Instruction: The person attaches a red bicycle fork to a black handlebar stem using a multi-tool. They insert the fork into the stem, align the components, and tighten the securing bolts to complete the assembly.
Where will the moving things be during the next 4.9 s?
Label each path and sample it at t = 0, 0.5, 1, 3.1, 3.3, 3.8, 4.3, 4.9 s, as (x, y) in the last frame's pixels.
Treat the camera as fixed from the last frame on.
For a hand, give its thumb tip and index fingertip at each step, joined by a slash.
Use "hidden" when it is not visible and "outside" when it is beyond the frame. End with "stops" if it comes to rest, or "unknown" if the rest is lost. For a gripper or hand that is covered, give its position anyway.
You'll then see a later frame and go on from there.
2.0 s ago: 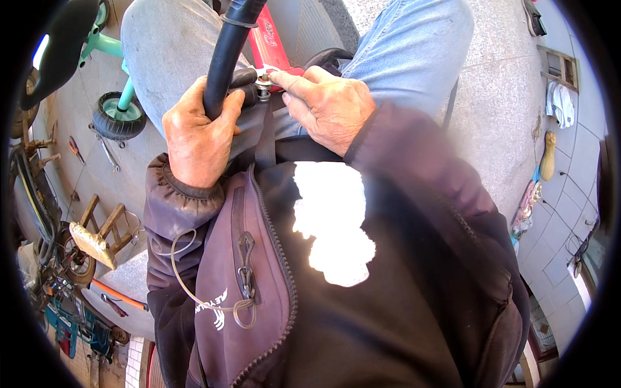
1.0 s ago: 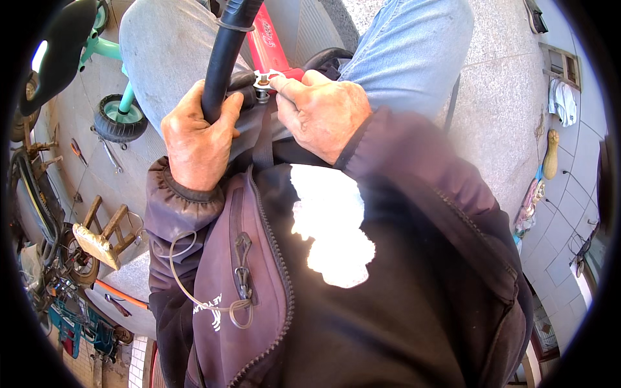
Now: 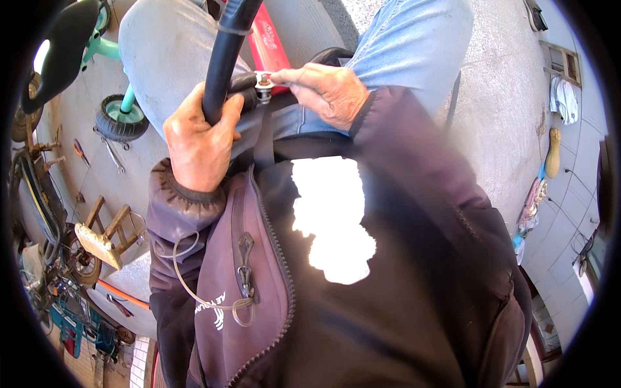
right hand: (295, 84)/(277, 68) (294, 84)/(283, 72) (273, 115)/(279, 86) (306, 98)/(281, 76) (301, 96)/(285, 75) (295, 88)/(293, 79) (294, 85)/(283, 69) (277, 102)/(281, 86)

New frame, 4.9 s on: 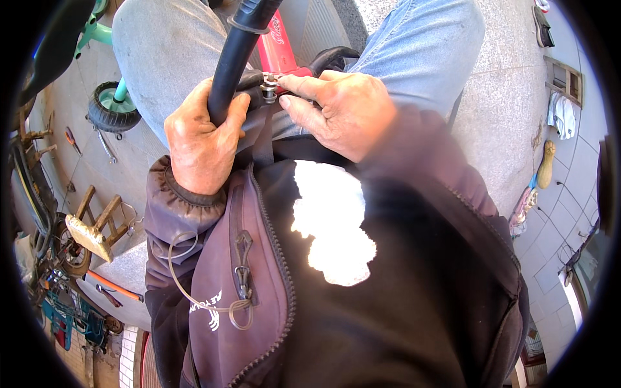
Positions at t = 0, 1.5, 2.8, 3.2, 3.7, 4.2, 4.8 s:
flat metal multi-tool wrench: (285, 84) (284, 80) (287, 58) (280, 81) (281, 78) (278, 81) (281, 83)
right hand: (287, 104)/(291, 87) (284, 111)/(291, 89) (304, 70)/(296, 58) (289, 100)/(289, 81) (274, 108)/(292, 94) (268, 121)/(275, 92) (276, 121)/(284, 92)

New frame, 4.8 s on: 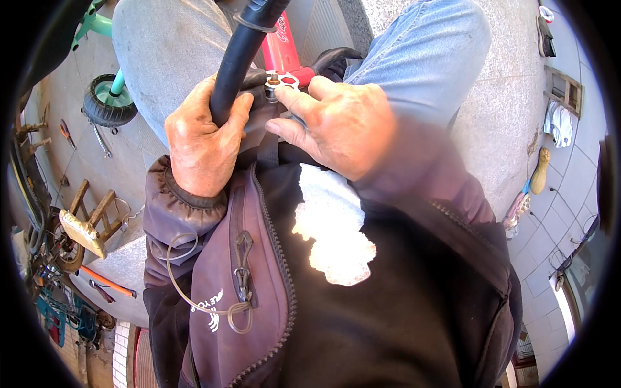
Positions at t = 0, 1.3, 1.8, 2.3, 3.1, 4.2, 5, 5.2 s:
flat metal multi-tool wrench: (287, 84) (288, 81) (293, 78) (289, 81) (285, 79) (305, 41) (282, 79) (283, 78)
black handlebar stem with red bicycle frame: (238, 58) (237, 57) (226, 52) (228, 53) stops
right hand: (281, 123)/(290, 94) (289, 107)/(293, 90) (304, 88)/(303, 74) (298, 90)/(290, 71) (283, 104)/(291, 85) (324, 59)/(322, 52) (282, 106)/(299, 86) (277, 105)/(292, 84)

